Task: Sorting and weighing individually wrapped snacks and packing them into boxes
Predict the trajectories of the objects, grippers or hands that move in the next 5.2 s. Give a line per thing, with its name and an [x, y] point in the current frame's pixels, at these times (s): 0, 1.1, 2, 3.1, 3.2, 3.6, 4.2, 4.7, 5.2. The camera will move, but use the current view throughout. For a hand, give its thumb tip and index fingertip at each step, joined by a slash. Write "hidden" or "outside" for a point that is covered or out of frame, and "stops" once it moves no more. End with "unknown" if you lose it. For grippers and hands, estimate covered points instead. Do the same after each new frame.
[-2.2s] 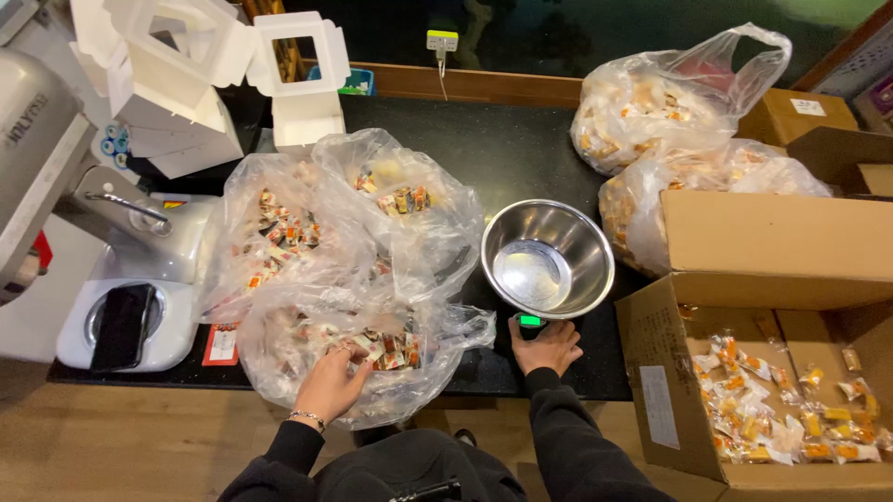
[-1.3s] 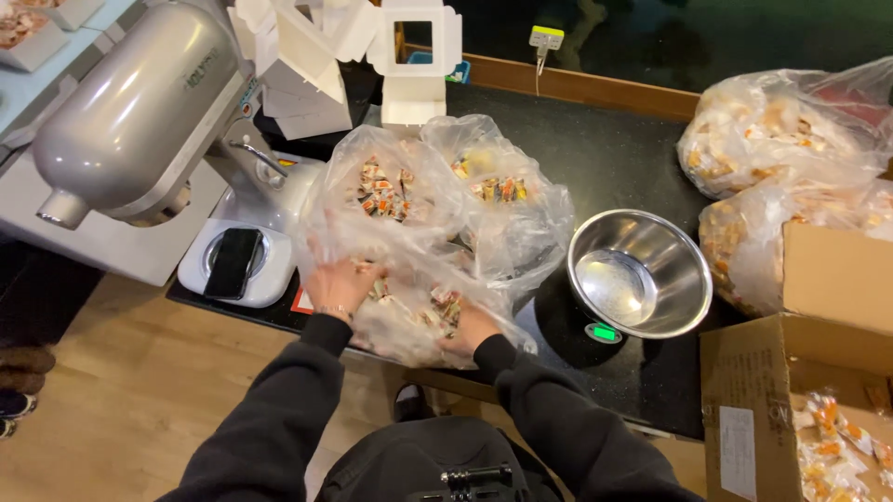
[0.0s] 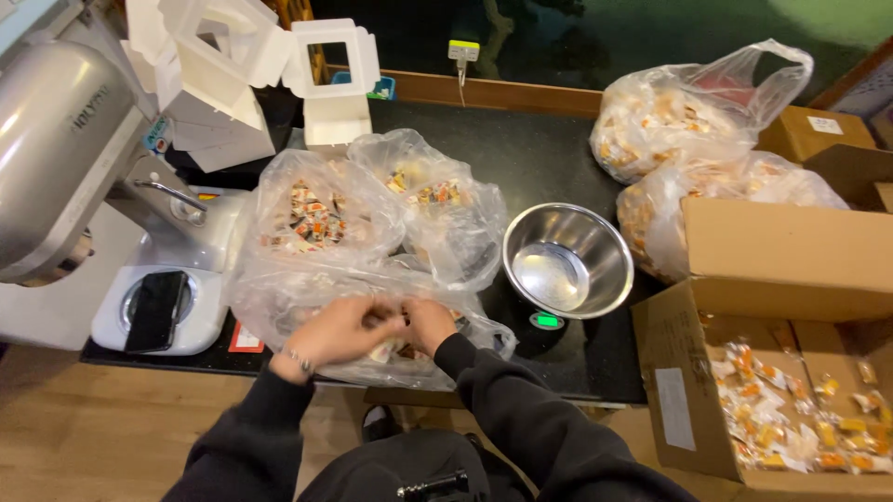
handful of brown wrapped snacks: [398, 323] [536, 272] [550, 271] stops
small bunch of brown wrapped snacks: hidden hidden hidden [471, 267] [523, 247] [525, 251] hidden hidden hidden
left hand: [407, 328]/[398, 318] [345, 282]/[346, 262] [357, 275]/[358, 270] [480, 283]/[475, 272] [526, 259]/[519, 244] [519, 266]/[514, 258] [392, 327]/[370, 297] [353, 270]/[347, 283] [362, 233]/[334, 218]
right hand: [398, 329]/[398, 313] [536, 271]/[533, 248] [548, 260]/[561, 242] [613, 301]/[621, 291] [610, 305]/[619, 295] [641, 346]/[650, 337] [562, 301]/[562, 295] [431, 252]/[435, 240] [353, 275]/[352, 270]

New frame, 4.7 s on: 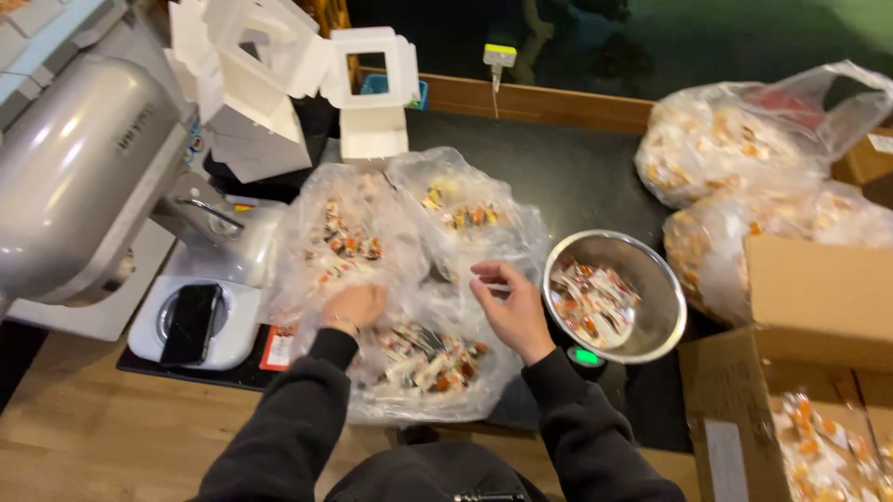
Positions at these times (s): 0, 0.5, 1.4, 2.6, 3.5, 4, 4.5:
handful of orange and white wrapped snacks: hidden [356, 234] [343, 226] [593, 289] [600, 300] stops
left hand: [385, 289]/[377, 300] [394, 248]/[366, 230] [365, 237]/[338, 229] [605, 260]/[606, 268] [608, 245]/[605, 268] [622, 257]/[596, 267] [576, 251]/[584, 248]
right hand: [471, 283]/[475, 270] [388, 302]/[387, 296] [467, 332]/[460, 327] [679, 349]/[677, 345] [672, 346]/[669, 342] [668, 345]/[667, 341] [658, 336]/[656, 331]

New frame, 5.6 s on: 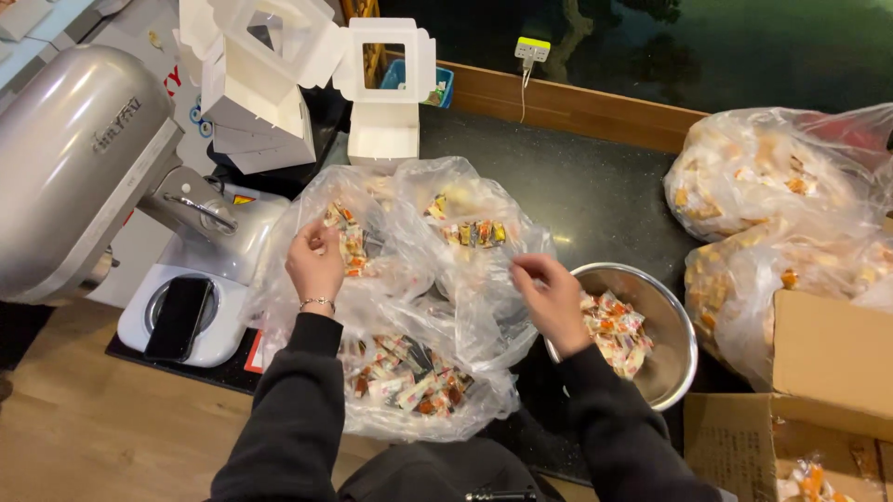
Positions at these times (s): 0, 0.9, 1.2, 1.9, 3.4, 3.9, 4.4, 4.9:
small bunch of yellow wrapped snacks: hidden [467, 230] [452, 235] [623, 267] [603, 311] stops
handful of yellow wrapped snacks: hidden hidden hidden hidden hidden [452, 253] [445, 255] [586, 274]
left hand: [334, 231]/[321, 223] [362, 288]/[362, 279] [366, 295]/[364, 284] [380, 227]/[378, 225] [444, 223]/[448, 230] [464, 275]/[454, 252] [462, 268]/[455, 246] [619, 280]/[611, 267]
right hand: [516, 268]/[517, 258] [446, 237]/[455, 220] [446, 251]/[449, 239] [599, 294]/[599, 288] [640, 350]/[631, 333] [640, 366]/[639, 341] [648, 378]/[649, 353] [668, 363]/[667, 340]

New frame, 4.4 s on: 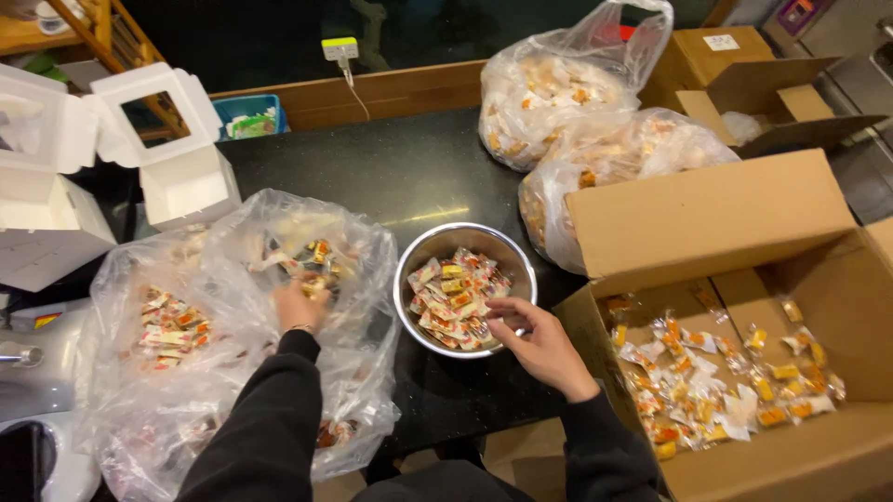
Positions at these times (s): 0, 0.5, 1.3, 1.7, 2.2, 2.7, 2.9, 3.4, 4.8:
handful of yellow wrapped snacks: [307, 286] [399, 259] [458, 258] [412, 236] [446, 251] [351, 258] [318, 297] [372, 260] [420, 248]
left hand: [330, 290]/[314, 273] [430, 252]/[419, 243] [477, 255]/[472, 253] [435, 222]/[429, 223] [477, 245]/[468, 240] [381, 256]/[372, 251] [340, 295]/[328, 288] [414, 249]/[398, 241] [451, 236]/[443, 241]
right hand: [489, 326]/[487, 303] [494, 307]/[490, 286] [492, 310]/[488, 291] [500, 293]/[496, 280] [511, 279]/[504, 272] [538, 274]/[524, 273] [533, 279]/[523, 277] [511, 274]/[505, 270] [515, 279]/[511, 274]

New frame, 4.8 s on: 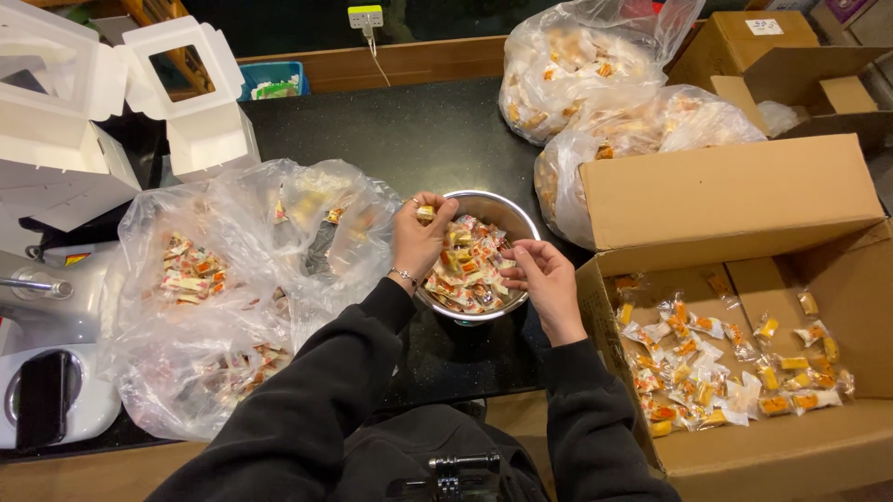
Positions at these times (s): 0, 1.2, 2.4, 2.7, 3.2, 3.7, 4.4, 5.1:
handful of yellow wrapped snacks: [427, 212] [322, 222] hidden hidden hidden hidden hidden hidden
single yellow wrapped snack: hidden hidden hidden [411, 266] [483, 282] stops
left hand: [458, 202]/[450, 207] [346, 238]/[325, 216] [297, 243]/[284, 249] [397, 235]/[394, 241] [336, 252]/[334, 248] [342, 261]/[330, 249] [319, 239]/[305, 238] [628, 409]/[636, 357]
right hand: [518, 249]/[516, 245] [543, 276]/[542, 272] [520, 265]/[520, 256] [533, 259]/[530, 251] [572, 273]/[570, 266] [642, 360]/[700, 357] [615, 309]/[617, 305] [606, 341]/[609, 313]

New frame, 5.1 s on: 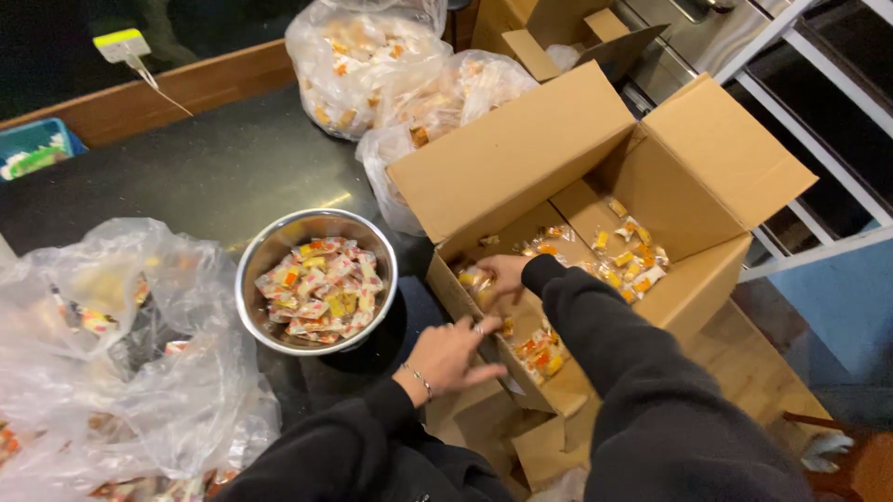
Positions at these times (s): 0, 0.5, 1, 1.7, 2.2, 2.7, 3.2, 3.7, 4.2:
handful of orange wrapped snacks: [477, 279] [475, 265] [473, 254] [434, 236] [317, 294] [317, 294] [317, 294] [317, 294] hidden
handful of orange wrapped snacks: hidden hidden hidden hidden hidden [505, 322] [491, 282] [472, 228] [325, 291]
left hand: [508, 371]/[500, 321] [500, 338]/[474, 298] [499, 342]/[478, 303] [496, 338]/[477, 292] [493, 344]/[474, 297] [492, 344]/[471, 297] [490, 342]/[468, 297] [494, 344]/[476, 290] [490, 343]/[471, 295]
right hand: [482, 310]/[478, 282] [475, 310]/[506, 281] [461, 277]/[470, 264] [431, 240]/[427, 209] [359, 238]/[358, 212] [464, 314]/[496, 302] [445, 249]/[461, 257] [472, 223]/[477, 209] [373, 228]/[366, 205]

